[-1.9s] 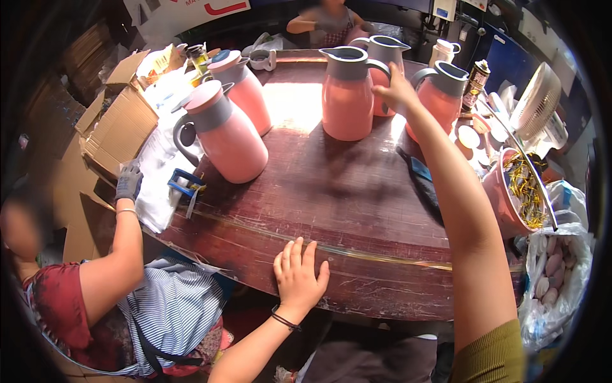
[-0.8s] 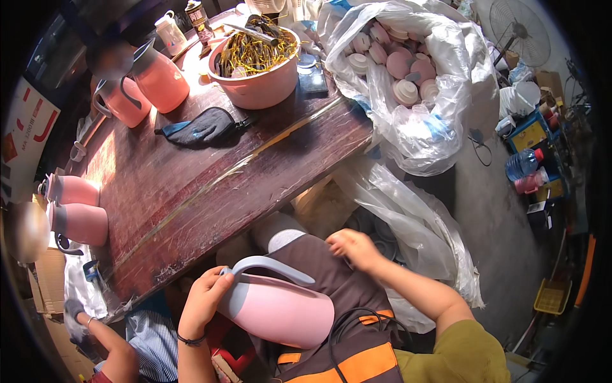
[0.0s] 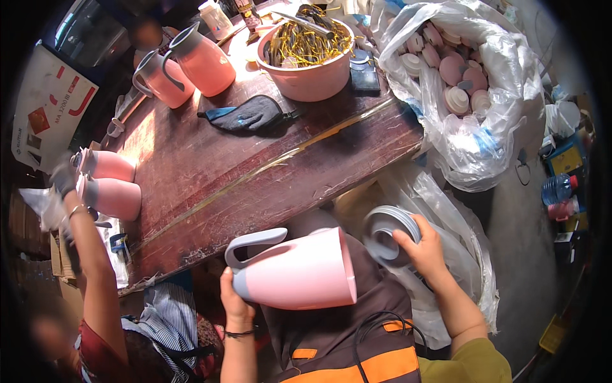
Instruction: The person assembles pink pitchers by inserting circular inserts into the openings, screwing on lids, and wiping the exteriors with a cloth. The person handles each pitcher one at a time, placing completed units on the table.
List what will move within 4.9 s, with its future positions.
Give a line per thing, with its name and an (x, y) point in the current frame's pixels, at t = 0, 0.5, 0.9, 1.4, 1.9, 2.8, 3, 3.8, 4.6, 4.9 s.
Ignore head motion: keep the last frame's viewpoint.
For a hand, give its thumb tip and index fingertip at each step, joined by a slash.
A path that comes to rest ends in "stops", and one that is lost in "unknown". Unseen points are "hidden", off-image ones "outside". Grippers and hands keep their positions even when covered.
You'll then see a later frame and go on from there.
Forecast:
pink pitcher with gray handle: (295, 272) (266, 283) (251, 283) (266, 287) (281, 310) (278, 313) (262, 323) (264, 326) (280, 316) (242, 330)
gray circular base insert: (390, 236) (323, 249) (325, 237) (346, 272) hidden hidden hidden hidden hidden hidden
pink lid with gray lever: hidden hidden hidden hidden hidden (295, 261) (290, 268) (297, 276) (337, 252) (294, 287)
left hand: (224, 269)/(242, 264) (226, 292)/(238, 278) (205, 305)/(223, 284) (199, 290)/(217, 269) (264, 290)/(261, 285) (258, 265)/(269, 230) (249, 278)/(261, 265) (292, 311)/(292, 301) (352, 321)/(339, 301) (262, 300)/(260, 292)
right hand: (395, 233)/(403, 222) (325, 276)/(330, 249) (331, 247)/(320, 232) (331, 257)/(325, 251) (447, 101)/(452, 88) (283, 247)/(276, 239) (291, 268)/(275, 253) (292, 292)/(283, 250) (322, 242)/(321, 233) (330, 322)/(303, 283)

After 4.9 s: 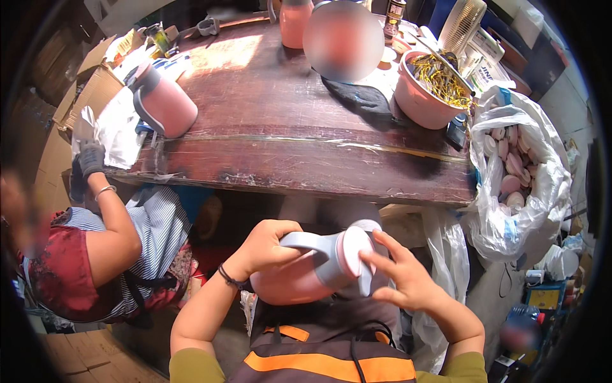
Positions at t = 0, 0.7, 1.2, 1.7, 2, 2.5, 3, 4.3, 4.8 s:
pink pitcher with gray handle: (306, 271) (350, 259) (336, 227) (327, 227) (324, 233) (329, 226) (329, 226) (326, 272) (310, 191)
pink lid with gray lever: (357, 253) (364, 221) (334, 189) (333, 190) (336, 192) (339, 188) (339, 188) (323, 214) (303, 138)
round tag with gold string: hidden hidden hidden (417, 83) (342, 252) (349, 248) (331, 247) (278, 207) (305, 269)
left hand: (303, 254)/(303, 246) (340, 269)/(332, 264) (329, 252)/(328, 242) (303, 237)/(319, 234) (323, 250)/(334, 234) (299, 250)/(310, 252) (317, 263)/(332, 247) (277, 204)/(280, 201) (220, 190)/(229, 180)
right hand: (371, 298)/(364, 253) (373, 220)/(369, 197) (425, 80)/(424, 79) (427, 91)/(425, 94) (352, 253)/(355, 246) (368, 250)/(360, 254) (330, 267)/(321, 266) (369, 257)/(347, 249) (354, 252)/(342, 197)

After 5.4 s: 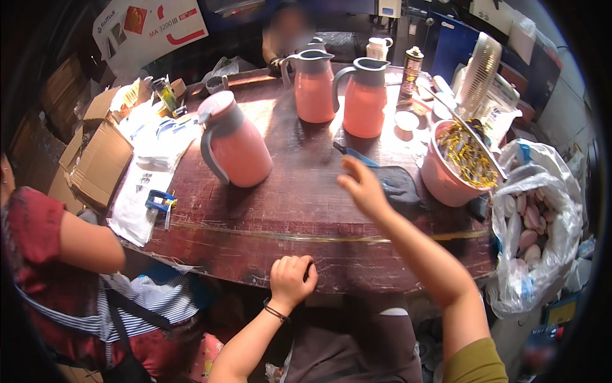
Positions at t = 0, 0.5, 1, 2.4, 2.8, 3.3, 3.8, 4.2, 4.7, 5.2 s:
pink pitcher with gray handle: (365, 100) (343, 109) (386, 343) (367, 339) (376, 340) (375, 343) (387, 362) (378, 358) (376, 360) (366, 364)
pink lid with gray lever: hidden hidden hidden hidden hidden hidden hidden hidden (408, 339) (399, 370)
left hand: (312, 266)/(310, 262) (311, 274)/(310, 268) (296, 263)/(306, 258) (295, 320)/(308, 319) (305, 354)/(309, 330) (328, 361)/(332, 343) (344, 363)/(359, 345) (348, 361)/(346, 353) (362, 367)/(362, 355) (364, 367)/(371, 357)
right hand: (338, 179)/(344, 159) (339, 86)/(336, 96) (418, 292)/(398, 314) (407, 366)/(418, 337) (429, 340)/(411, 328) (418, 312)/(400, 313) (520, 251)/(538, 234) (520, 257)/(534, 246) (394, 365)/(415, 337) outside/(390, 369)

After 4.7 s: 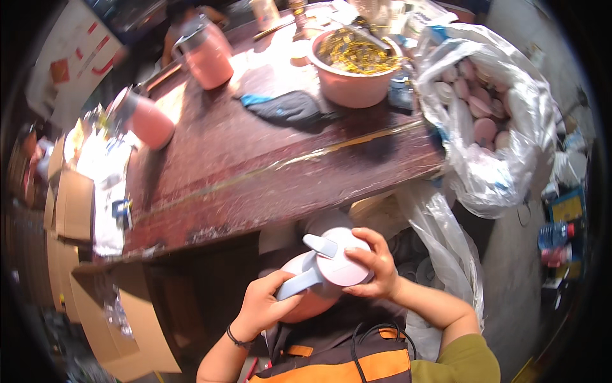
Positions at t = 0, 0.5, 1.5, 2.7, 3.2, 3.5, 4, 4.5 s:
pink pitcher with gray handle: (311, 285) (304, 293) (281, 282) (301, 287) (291, 269) (290, 265) (291, 273) (287, 281)
pink lid with gray lever: (342, 256) (333, 296) (340, 260) (313, 232) (283, 218) (286, 216) (286, 221) (270, 230)
left hand: (300, 296)/(297, 283) (306, 297)/(309, 283) (307, 296)/(299, 281) (290, 278)/(283, 281) (291, 283)/(291, 284) (295, 282)/(297, 279) (291, 277)/(295, 278) (280, 283)/(282, 285)
right hand: (343, 290)/(347, 252) (345, 315)/(326, 294) (340, 247)/(338, 230) (305, 228)/(304, 209) (327, 59)/(343, 55) (336, 57)/(347, 54) (352, 16)/(358, 17) (354, 31)/(357, 33)

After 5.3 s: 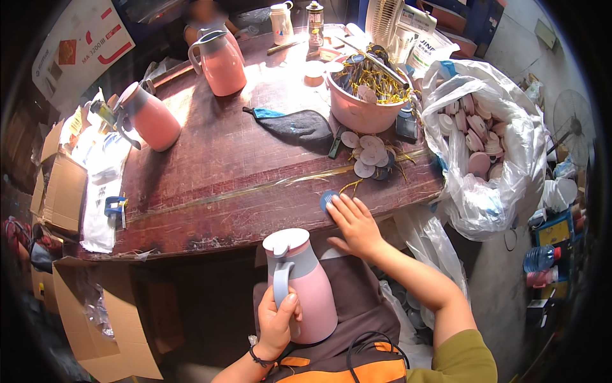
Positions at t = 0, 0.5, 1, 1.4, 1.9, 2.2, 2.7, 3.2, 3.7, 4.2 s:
pink pitcher with gray handle: (301, 290) (300, 290) (296, 294) (296, 294) (298, 296) (292, 315) (288, 316) (288, 318) (288, 306) (217, 304)
pink lid with gray lever: (286, 240) (293, 239) (293, 240) (293, 240) (298, 242) (274, 269) (280, 283) (282, 289) (295, 278) (174, 274)
round tag with gold string: (330, 201) (326, 272) (321, 276) (310, 276) (254, 264) (261, 262) (266, 278) (264, 288) (310, 275) hidden
left hand: (290, 295)/(296, 294) (298, 294)/(300, 277) (270, 291)/(278, 290) (288, 295)/(289, 267) (254, 264)/(242, 247) (262, 264)/(261, 246) (266, 277)/(261, 260) (259, 284)/(252, 269) (328, 354)/(335, 328) (279, 341)/(281, 327)
right hand: (332, 236)/(331, 207) (329, 276)/(325, 270) (326, 279)/(323, 273) (320, 278)/(324, 266) (318, 295)/(314, 282) (325, 308)/(322, 287) (322, 309)/(328, 292) (322, 304)/(329, 288) (347, 306)/(343, 285) (318, 328)/(312, 308)

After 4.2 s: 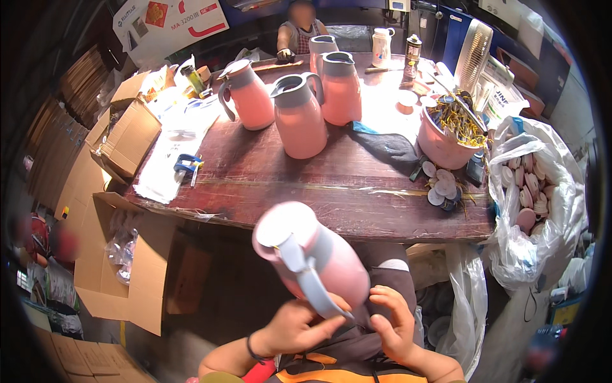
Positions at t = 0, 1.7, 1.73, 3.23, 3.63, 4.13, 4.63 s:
pink pitcher with gray handle: (316, 265) (210, 135) stops
pink pitcher with gray handle: (299, 118) (268, 181) (271, 184) (358, 269) (347, 266) (352, 265) (372, 249)
gray circular base insert: hidden hidden hidden (416, 269) (413, 263) (411, 258) (429, 251)
pink lid with gray lever: (285, 228) (188, 108) stops
left hand: (338, 321)/(345, 309) (249, 151)/(235, 161) (250, 153)/(237, 163) (293, 255)/(311, 256) (285, 278)/(293, 255) (281, 260)/(302, 254) (320, 258)/(326, 248)
right hand: (372, 320)/(373, 300) (437, 331)/(441, 326) (440, 331)/(445, 325) (410, 310)/(413, 300) (419, 278)/(411, 274) (421, 296)/(412, 275) (429, 278)/(425, 264)

